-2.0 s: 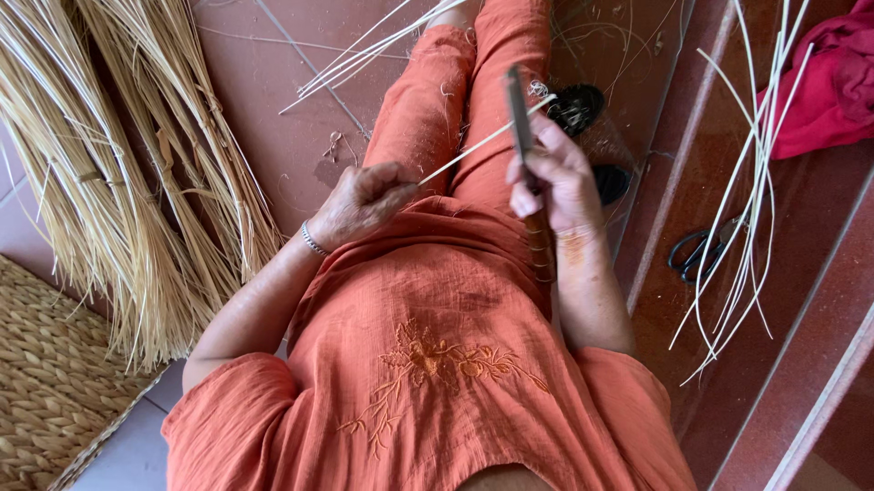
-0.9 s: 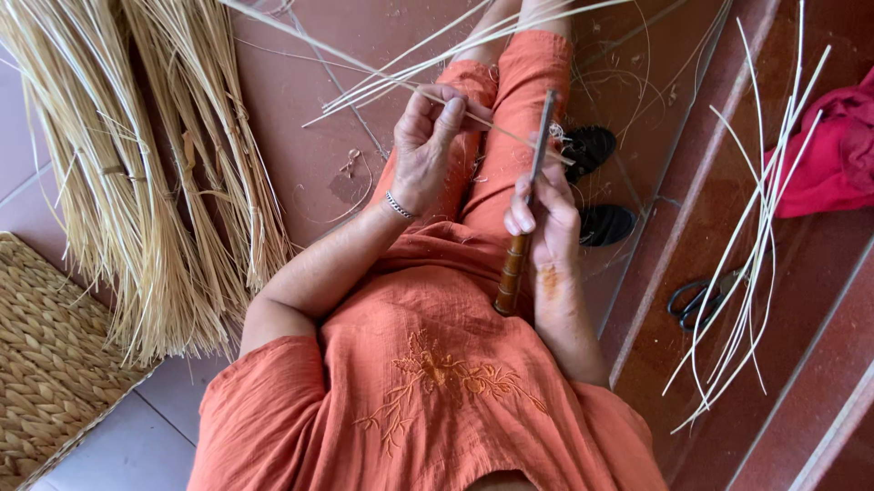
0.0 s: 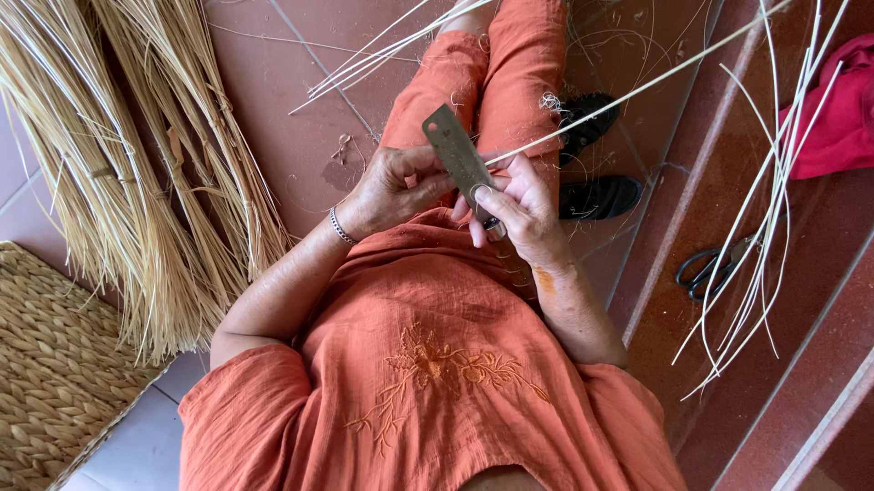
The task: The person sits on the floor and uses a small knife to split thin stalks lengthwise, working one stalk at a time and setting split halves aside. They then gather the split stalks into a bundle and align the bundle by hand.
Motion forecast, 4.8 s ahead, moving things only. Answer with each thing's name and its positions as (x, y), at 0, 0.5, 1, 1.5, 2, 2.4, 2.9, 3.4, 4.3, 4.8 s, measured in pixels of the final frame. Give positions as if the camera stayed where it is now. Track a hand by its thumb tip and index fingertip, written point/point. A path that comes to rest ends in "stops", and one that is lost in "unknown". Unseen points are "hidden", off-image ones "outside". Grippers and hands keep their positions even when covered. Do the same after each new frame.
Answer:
small cleaver knife with wooden handle: (485, 205) (520, 203) (555, 185) (502, 206) (560, 185) (491, 213) (541, 187) (497, 209) (610, 171) (596, 196)
thin pale stalk: (615, 102) (601, 127) (595, 143) (547, 152) (545, 164) (496, 181) (505, 182) (453, 209) (431, 223) (446, 184)
left hand: (453, 184)/(466, 170) (441, 210)/(443, 206) (420, 214)/(425, 207) (440, 218)/(439, 214) (410, 226)/(416, 223) (445, 217)/(452, 209) (422, 227)/(425, 226) (436, 223)/(438, 220) (407, 234)/(411, 231) (424, 196)/(430, 198)
right hand: (484, 191)/(477, 164) (521, 182)/(518, 173) (561, 167)/(556, 159) (503, 191)/(502, 182) (563, 163)/(561, 156) (494, 197)/(490, 193) (544, 175)/(542, 170) (499, 196)/(500, 191) (621, 154)/(620, 149) (607, 173)/(592, 127)

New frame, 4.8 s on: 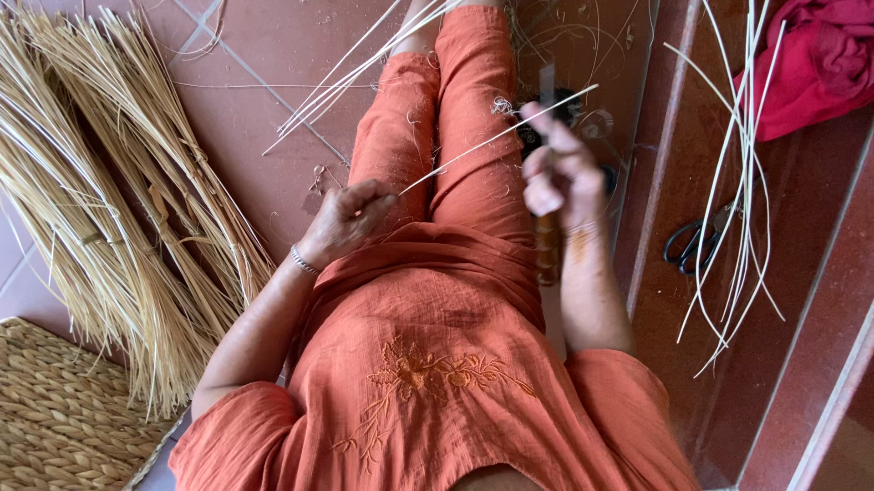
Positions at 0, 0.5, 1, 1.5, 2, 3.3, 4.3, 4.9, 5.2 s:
small cleaver knife with wooden handle: (546, 175) (579, 180) (579, 217) (798, 226) (812, 199) (660, 97) (723, 97) (611, 139) (588, 147)
thin pale stalk: (410, 187) (480, 160) (688, 198) (828, 226) (870, 111) hidden hidden hidden hidden
thin pale stalk: hidden hidden hidden hidden hidden outside (675, 16) outside outside
left hand: (391, 201)/(398, 202) (371, 201)/(373, 190) (478, 147)/(488, 144) (473, 66)/(483, 40) outside outside (411, 192)/(416, 193) (434, 176)/(441, 178) (455, 184)/(459, 183)
right hand: (551, 152)/(531, 113) (594, 159)/(596, 131) (591, 198)/(589, 155) (844, 201)/(849, 175) (858, 155)/(851, 125) (680, 65)/outside (746, 76)/outside (617, 114)/(607, 43) (602, 126)/(585, 42)

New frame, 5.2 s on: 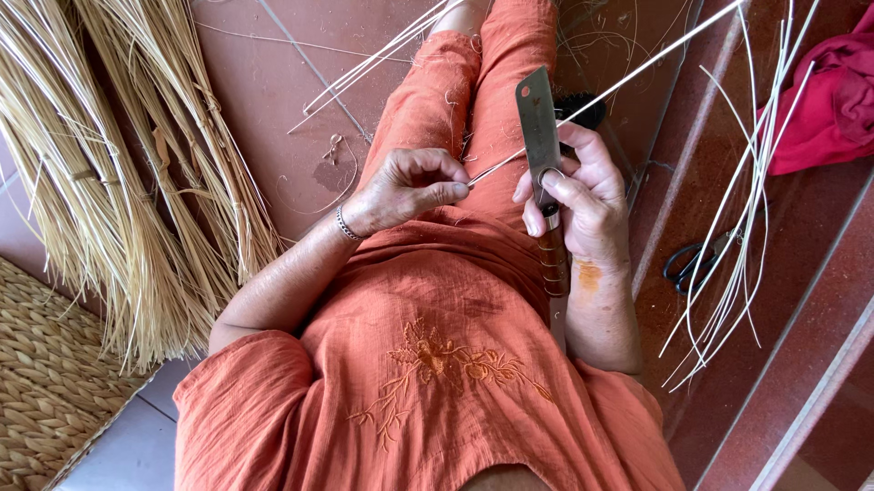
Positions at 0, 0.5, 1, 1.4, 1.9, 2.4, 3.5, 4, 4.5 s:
small cleaver knife with wooden handle: (545, 184) (545, 187) (532, 198) (531, 207) (499, 227) (523, 206) (516, 205) (507, 208) (528, 197)
thin pale stalk: (615, 89) (625, 87) (626, 100) (634, 90) (625, 83) (632, 90) (634, 106) (614, 111) (617, 119)
left hand: (461, 192)/(464, 191) (472, 193)/(472, 192) (459, 142)/(461, 150) (471, 141)/(471, 139) (475, 154)/(484, 150) (482, 190)/(477, 115) (470, 205)/(475, 197) (465, 205)/(468, 196) (462, 212)/(463, 206)
right hand: (554, 173)/(551, 124) (552, 178)/(551, 134) (536, 189)/(532, 149) (538, 198)/(532, 143) (505, 219)/(493, 148) (527, 197)/(534, 147) (517, 193)/(517, 175) (508, 198)/(508, 180) (534, 187)/(537, 175)

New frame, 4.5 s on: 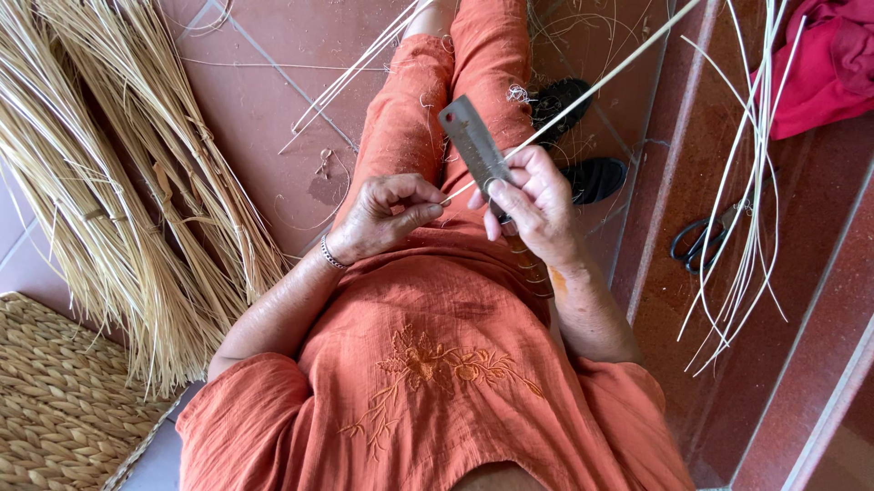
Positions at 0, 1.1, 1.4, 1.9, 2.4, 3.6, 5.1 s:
small cleaver knife with wooden handle: (494, 191) (505, 182) (547, 168) (478, 195) (574, 164) (665, 149) (503, 190)
thin pale stalk: (574, 105) (570, 117) (559, 133) (492, 158) (524, 145) hidden (555, 103)
left hand: (437, 213)/(438, 207) (425, 205)/(430, 203) (400, 214)/(404, 206) (425, 204)/(428, 196) (369, 202)/(375, 194) (286, 140)/(287, 140) (414, 149)/(416, 136)
right hand: (498, 181)/(501, 169) (505, 171)/(510, 159) (548, 154)/(552, 140) (482, 183)/(483, 167) (580, 145)/(580, 124) (693, 123)/(698, 102) (503, 171)/(490, 112)

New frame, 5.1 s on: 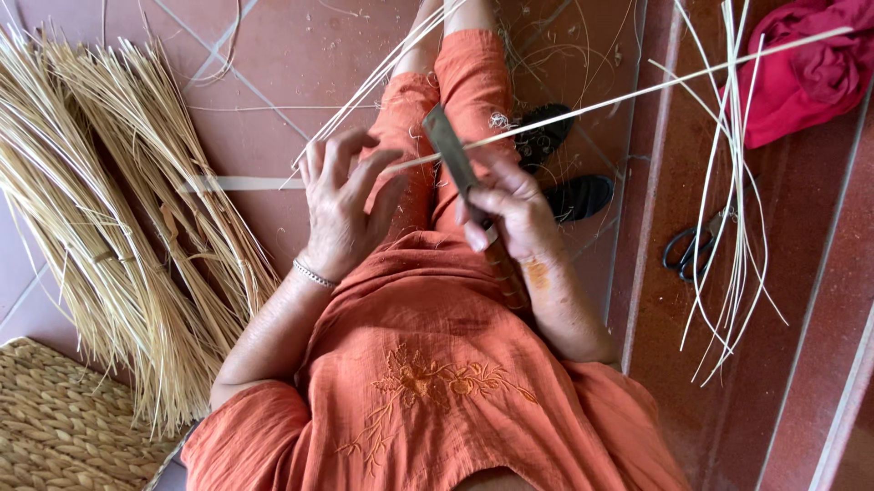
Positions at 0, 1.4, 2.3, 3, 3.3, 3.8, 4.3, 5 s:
small cleaver knife with wooden handle: (479, 211) (495, 200) (574, 159) (581, 161) (466, 213) (506, 185) (474, 204) (483, 191)
thin pale stalk: (519, 131) (443, 201) (428, 207) (430, 164) (504, 148) (508, 147) (490, 168) (468, 185)
left hand: (393, 179)/(393, 168) (411, 227)/(412, 219) (374, 239)/(376, 230) (384, 208)/(390, 199) (427, 205)/(432, 197) (409, 221)/(417, 211) (411, 225)/(419, 213) (414, 229)/(414, 223)
right hand: (477, 194)/(462, 143) (492, 182)/(491, 170) (577, 139)/(579, 128) (585, 161)/(581, 120) (464, 205)/(453, 180) (505, 176)/(497, 153) (476, 197)/(472, 177) (485, 186)/(485, 176)

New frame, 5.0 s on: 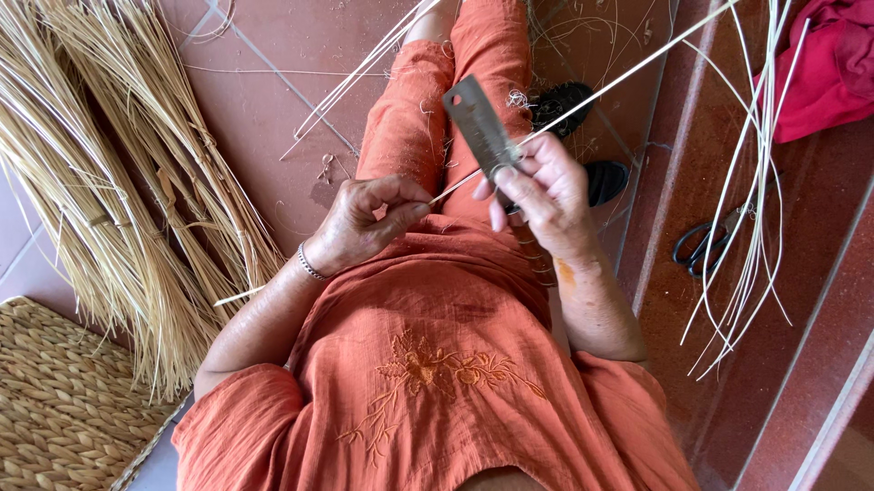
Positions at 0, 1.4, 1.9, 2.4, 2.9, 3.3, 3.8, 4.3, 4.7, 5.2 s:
small cleaver knife with wooden handle: (501, 176) (543, 162) (603, 150) (672, 136) (540, 203) (566, 217) (731, 310) (728, 315) (704, 251) (661, 194)
thin pale stalk: (485, 168) (453, 192) (423, 205) (370, 155) (362, 113) (462, 133) (762, 267) (766, 195) (766, 195) hidden
small bunch of thin pale stalks: (386, 42) (386, 42) (386, 42) (386, 42) (386, 42) (386, 42) (386, 42) (386, 42) outside outside
left hand: (425, 212)/(425, 205) (411, 223)/(418, 221) (380, 229)/(387, 223) (353, 174)/(357, 170) (443, 119)/(458, 105) (511, 144)/(543, 120) (449, 82)/(459, 44) (399, 43)/(389, 32) (418, 14)/outside outside
right hand: (504, 170)/(504, 159) (546, 156)/(549, 146) (609, 136)/(611, 127) (688, 108)/(684, 94) (545, 188)/(522, 144) (578, 199)/(567, 163) (777, 296)/(778, 285) (776, 298)/(771, 284) (744, 227)/(740, 216) (693, 162)/(691, 135)

